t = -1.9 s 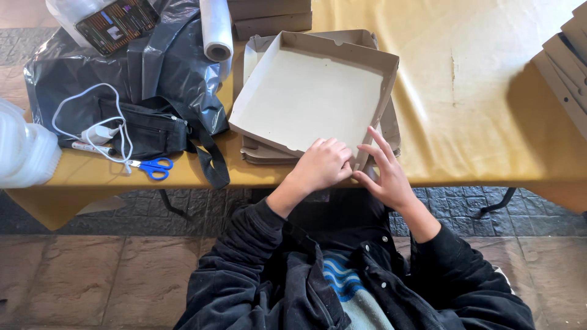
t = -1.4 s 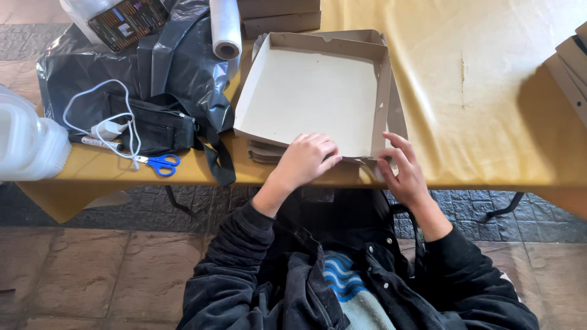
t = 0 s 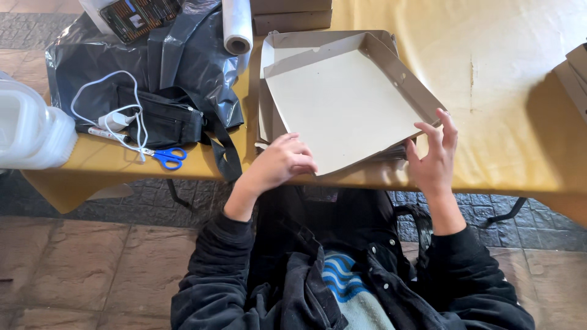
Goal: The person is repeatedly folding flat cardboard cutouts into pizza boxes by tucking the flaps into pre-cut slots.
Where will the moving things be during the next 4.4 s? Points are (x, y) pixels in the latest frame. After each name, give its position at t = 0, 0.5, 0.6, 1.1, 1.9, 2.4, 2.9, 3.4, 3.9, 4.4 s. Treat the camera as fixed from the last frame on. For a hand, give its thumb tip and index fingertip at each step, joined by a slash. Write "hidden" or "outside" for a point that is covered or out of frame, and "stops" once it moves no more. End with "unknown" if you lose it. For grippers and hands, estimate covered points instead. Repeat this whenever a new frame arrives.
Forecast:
brown cardboard pizza box tray: (347, 103) (353, 104) (353, 104) (359, 116) (349, 97) (339, 88) stops
left hand: (315, 174)/(314, 170) (329, 173)/(332, 170) (331, 172)/(334, 168) (309, 149)/(306, 140) (269, 131)/(278, 141) (276, 129)/(280, 132) (282, 133)/(283, 127) (287, 136)/(290, 130) (288, 131)/(283, 124) (287, 137)/(278, 119)
right hand: (411, 141)/(419, 124) (369, 164)/(365, 157) (358, 170)/(355, 165) (383, 177)/(385, 180) (426, 134)/(422, 125) (421, 119)/(411, 108) (407, 120)/(406, 107) (403, 125)/(404, 103) (409, 129)/(409, 107) (404, 136)/(410, 106)

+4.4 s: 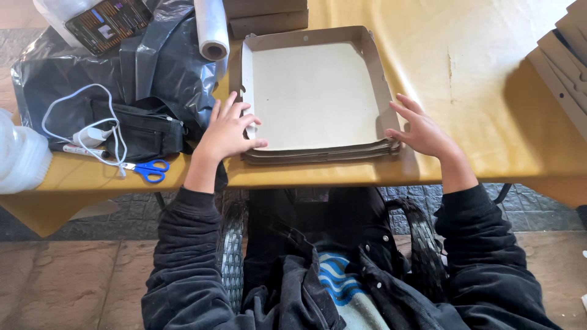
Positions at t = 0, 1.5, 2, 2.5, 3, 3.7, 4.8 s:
left hand: (269, 143)/(260, 125) (299, 135)/(284, 111) (415, 158)/(416, 136) (475, 173)/(482, 153) (463, 172)/(471, 154) (460, 170)/(469, 155) (459, 171)/(468, 159)
right hand: (386, 133)/(389, 103) (366, 142)/(370, 121) (533, 116)/(545, 102) outside unknown

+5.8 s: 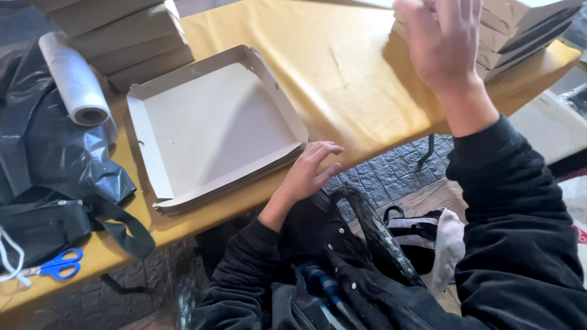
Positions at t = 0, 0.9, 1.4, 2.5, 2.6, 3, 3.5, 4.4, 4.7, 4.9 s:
brown cardboard pizza box tray: (390, 4) (212, 124) (219, 122) (224, 119) (223, 118) (223, 123) (223, 126) (241, 131) (231, 128) (231, 127)
left hand: (340, 166)/(342, 153) (289, 161)/(293, 151) (296, 148)/(294, 140) (166, 178)/(180, 176) (168, 184)/(181, 188) (191, 190)/(196, 199) (241, 194)/(245, 190) (171, 187)/(179, 199) (167, 189)/(178, 201) (168, 193)/(179, 204)
right hand: (423, 1)/(409, 7) (280, 149)/(280, 148) (295, 149)/(296, 136) (314, 130)/(317, 125) (314, 128)/(317, 124) (314, 125)/(312, 114) (287, 158)/(280, 140) (323, 125)/(314, 127) (312, 141)/(309, 116) (313, 141)/(308, 117)

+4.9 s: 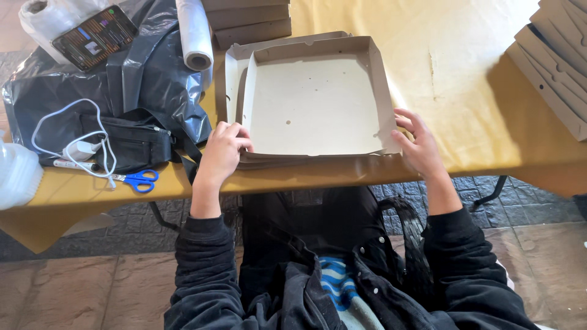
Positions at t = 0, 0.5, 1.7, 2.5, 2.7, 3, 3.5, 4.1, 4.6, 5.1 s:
brown cardboard pizza box tray: (317, 99) (314, 106) (313, 109) (310, 109) (309, 108) (304, 101) (292, 90) (293, 91) (298, 91) (306, 92)
left hand: (242, 144)/(247, 157) (257, 166)/(272, 167) (246, 75)/(247, 68) (248, 80)/(236, 49) (251, 88)/(233, 54) (275, 127)/(266, 104) (268, 132)/(250, 113) (277, 145)/(258, 117) (280, 145)/(260, 117) (311, 147)/(306, 121)
right hand: (393, 135)/(395, 110) (399, 118)/(399, 99) (393, 123)/(394, 104) (393, 122)/(388, 111) (392, 122)/(386, 111) (386, 119)/(380, 100) (381, 108)/(376, 90) (354, 131)/(354, 110) (360, 143)/(357, 126) (381, 139)/(380, 121)

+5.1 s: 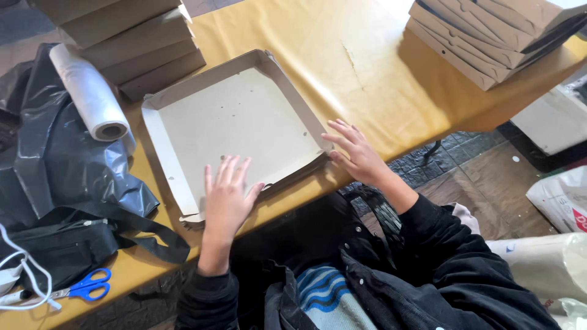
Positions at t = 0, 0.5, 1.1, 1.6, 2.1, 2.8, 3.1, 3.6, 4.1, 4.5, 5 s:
brown cardboard pizza box tray: hidden hidden (523, 16) (494, 13) (291, 60) (230, 128) (233, 131) (230, 133) (232, 134) (226, 135) (222, 139)
left hand: (265, 185)/(251, 160) (378, 171)/(378, 156) (398, 168)/(400, 149) (349, 159)/(348, 139) (247, 157)/(233, 136) (213, 202)/(213, 201) (245, 191)/(245, 187) (308, 153)/(308, 145) (302, 152)/(300, 146) (251, 175)/(252, 169) (171, 204)/(181, 207)
right hand: (328, 154)/(321, 136) (516, 50)/(528, 33) (536, 21)/(548, 36) (486, 41)/(499, 33) (367, 118)/(368, 115) (313, 149)/(311, 145) (315, 150)/(311, 148) (315, 152)/(312, 147) (318, 146)/(317, 141) (297, 146)/(296, 144) (212, 211)/(208, 205)

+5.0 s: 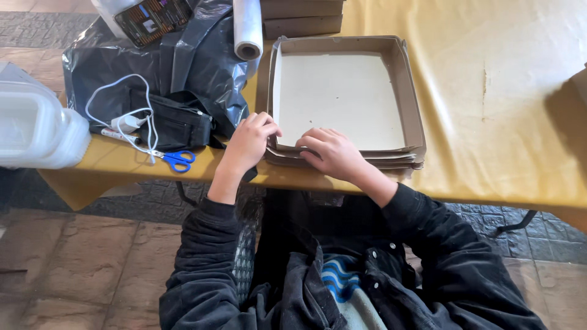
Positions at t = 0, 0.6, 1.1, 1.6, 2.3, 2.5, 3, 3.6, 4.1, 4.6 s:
brown cardboard pizza box tray: (341, 97) (342, 98) (341, 99) (343, 99) (337, 106) (337, 115) (355, 116) (365, 120) (372, 107) (365, 101)
left hand: (270, 131)/(275, 137) (287, 133)/(284, 138) (283, 132)/(291, 135) (285, 134)/(293, 134) (269, 97)/(279, 86) (263, 106)/(267, 97) (289, 160)/(279, 160) (322, 189)/(338, 191) (384, 188)/(397, 188) (420, 167)/(429, 159)
right hand: (302, 152)/(301, 145) (284, 150)/(285, 144) (285, 152)/(285, 146) (280, 149)/(285, 146) (297, 166)/(292, 166) (325, 189)/(318, 190) (431, 181)/(426, 177) (469, 141)/(472, 137) (434, 154)/(443, 132) (430, 163)/(437, 139)

